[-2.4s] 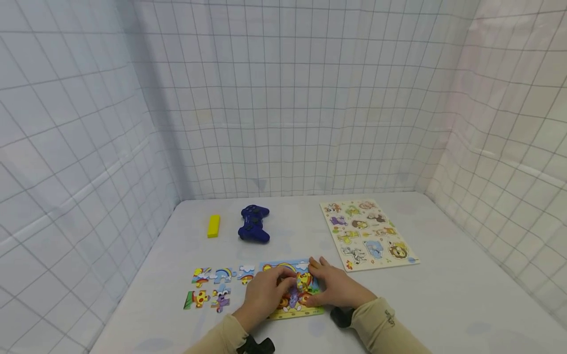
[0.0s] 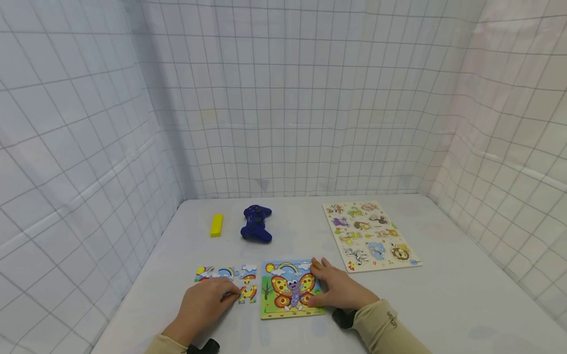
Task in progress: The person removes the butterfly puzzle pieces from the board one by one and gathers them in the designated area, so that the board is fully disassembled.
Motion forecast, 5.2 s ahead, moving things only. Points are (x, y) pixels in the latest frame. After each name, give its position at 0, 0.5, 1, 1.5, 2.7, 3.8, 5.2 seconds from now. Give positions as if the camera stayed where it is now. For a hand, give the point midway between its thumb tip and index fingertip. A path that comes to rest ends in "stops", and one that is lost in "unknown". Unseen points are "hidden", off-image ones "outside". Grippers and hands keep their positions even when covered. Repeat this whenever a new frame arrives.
left hand: (230, 296) (244, 291) (266, 304) (266, 309) (266, 304) (267, 299) (264, 291)

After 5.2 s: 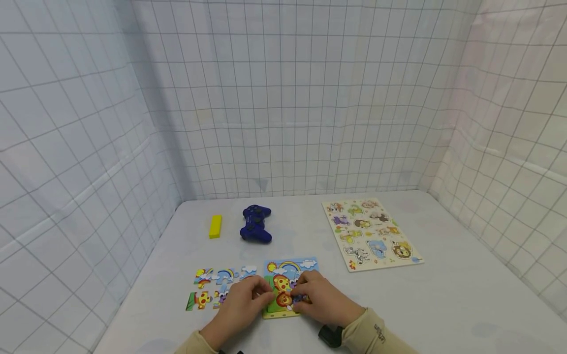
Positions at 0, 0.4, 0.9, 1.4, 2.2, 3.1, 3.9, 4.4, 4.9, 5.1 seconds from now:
green corner puzzle piece with red arc: (276, 303) (223, 305) (192, 327) (193, 331) stops
left hand: (264, 293) (212, 295) (182, 318) (182, 323) (183, 323) (278, 302) (277, 304) (280, 310) (278, 303) (277, 300)
right hand: (281, 302) (280, 304) (279, 306) (278, 306) (277, 306) (282, 299) (296, 301) (297, 296) stops

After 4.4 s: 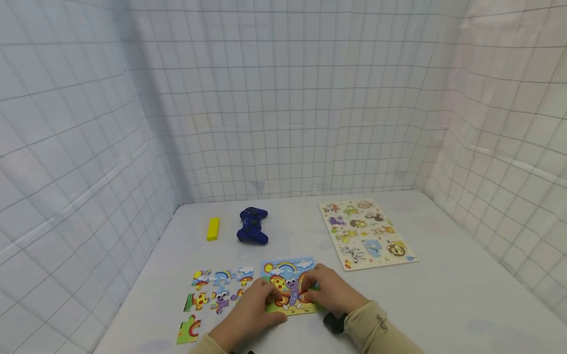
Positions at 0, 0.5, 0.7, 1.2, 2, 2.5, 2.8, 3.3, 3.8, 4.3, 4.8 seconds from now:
purple butterfly body puzzle piece: (292, 303) (292, 299) (292, 300) (292, 297) (262, 312) (221, 322) stops
left hand: (276, 308) (275, 302) (273, 299) (274, 293) (244, 310) (202, 323) (203, 323) (202, 327) (202, 329) stops

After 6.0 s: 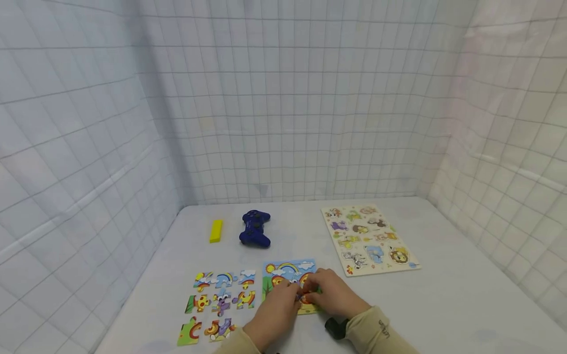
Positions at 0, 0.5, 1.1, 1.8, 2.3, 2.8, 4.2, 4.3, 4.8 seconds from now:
green corner puzzle piece with orange wing: (309, 305) (309, 305) (309, 305) (311, 301) (311, 300) (311, 300) (244, 323) stops
left hand: (293, 301) (292, 297) (293, 295) (294, 292) (295, 290) (296, 290) (235, 316) stops
right hand: (295, 295) (300, 271) stops

